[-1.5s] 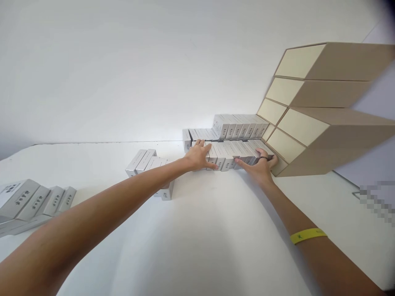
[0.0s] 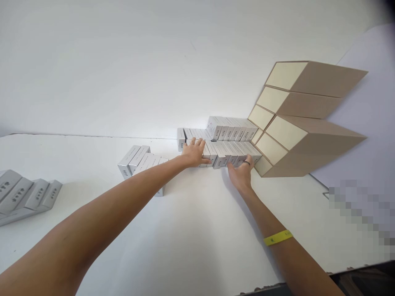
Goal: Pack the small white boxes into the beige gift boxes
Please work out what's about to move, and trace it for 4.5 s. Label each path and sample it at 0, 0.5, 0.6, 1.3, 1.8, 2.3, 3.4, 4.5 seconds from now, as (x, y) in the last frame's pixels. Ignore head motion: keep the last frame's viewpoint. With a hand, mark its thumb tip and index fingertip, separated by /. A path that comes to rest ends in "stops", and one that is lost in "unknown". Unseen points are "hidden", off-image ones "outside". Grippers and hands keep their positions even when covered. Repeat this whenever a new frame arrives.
left hand: (213, 162)/(207, 144) (211, 163)/(206, 143) (213, 157)/(205, 140) (132, 191)/(136, 155) (138, 183)/(145, 154) (143, 182)/(157, 150) (146, 182)/(157, 149) (150, 181)/(153, 154)
right hand: (230, 159)/(242, 152) (205, 171)/(218, 156) (207, 171)/(218, 157) (147, 199)/(165, 170) (161, 182)/(164, 164) (172, 160)/(171, 148) unknown

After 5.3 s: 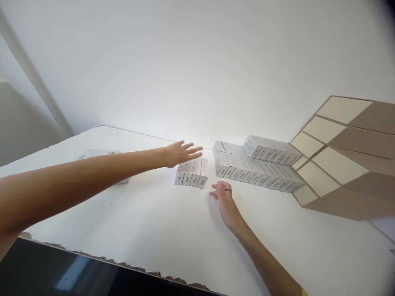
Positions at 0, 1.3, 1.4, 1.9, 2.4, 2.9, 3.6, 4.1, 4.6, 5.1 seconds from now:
bunch of small white boxes: (192, 173) (199, 179) (197, 181) (193, 179) (193, 181) (194, 184) (194, 197) (195, 197) (193, 183) (168, 151)
left hand: (177, 168)/(202, 157) (204, 193)/(210, 169) (212, 184)/(211, 159) (188, 147)/(191, 151) unknown
right hand: (220, 182)/(216, 183) (203, 189)/(220, 166) (208, 190)/(217, 166) (189, 197)/(215, 166) (194, 203)/(215, 168) (196, 203)/(216, 170) (192, 220)/(208, 175) (191, 219)/(188, 189) (193, 196)/(213, 165) (215, 192)/(215, 174)

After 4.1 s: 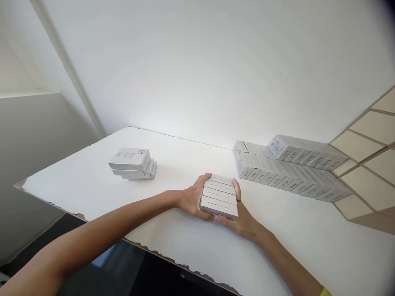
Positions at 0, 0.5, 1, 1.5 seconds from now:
bunch of small white boxes: (219, 198) (218, 184) (190, 151) (187, 156)
left hand: (208, 224)/(211, 172) (216, 207)/(211, 164) (183, 163)/(196, 146) (186, 178)/(192, 151)
right hand: (215, 220)/(211, 190) (220, 198)/(237, 167) (242, 195)/(239, 176) (246, 220)/(241, 191)

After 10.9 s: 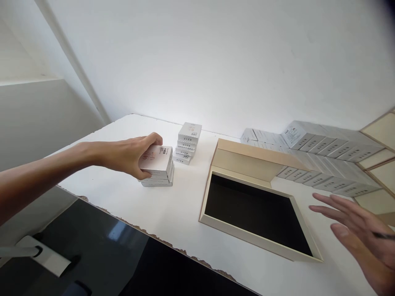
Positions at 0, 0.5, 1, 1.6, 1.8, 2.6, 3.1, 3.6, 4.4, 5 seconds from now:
beige gift box: (256, 206) (256, 206) (256, 206) (256, 206) (256, 206) (248, 212) (249, 211) (247, 207) stops
small white printed box: (156, 158) (269, 205) (221, 215) (218, 213) hidden hidden hidden hidden hidden hidden
small white printed box: (157, 173) (291, 236) (310, 222) (245, 205) (219, 206) (227, 222) stops
small white printed box: (158, 178) (158, 178) (158, 178) (158, 178) (158, 178) (158, 178) (158, 178) (156, 175) (165, 184) (246, 211)
small white printed box: (159, 184) (159, 184) (159, 184) (159, 184) (159, 184) (159, 184) (159, 184) (159, 184) (168, 192) (294, 228)
left hand: (150, 174)/(159, 149) (249, 230)/(283, 182) (222, 209)/(220, 205) (224, 201)/(218, 190) (205, 241)/(207, 176) (206, 246)/(211, 179) (163, 189)/(163, 157) (152, 188)/(153, 162) (159, 194)/(162, 167) (237, 219)/(256, 190)

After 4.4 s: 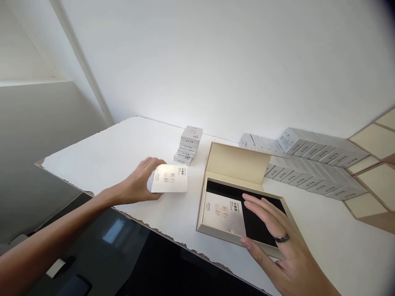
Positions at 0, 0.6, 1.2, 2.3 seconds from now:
small white printed box: (170, 178) (235, 198) (245, 193) (229, 217)
small white printed box: (171, 187) (280, 216) (269, 230) (260, 227)
left hand: (162, 191)/(166, 165) (233, 211)/(249, 184) (228, 207)/(231, 175) (226, 236)/(233, 207)
right hand: (248, 233)/(246, 202) (274, 223)/(285, 190) (275, 223)/(263, 212) (267, 262)/(248, 230)

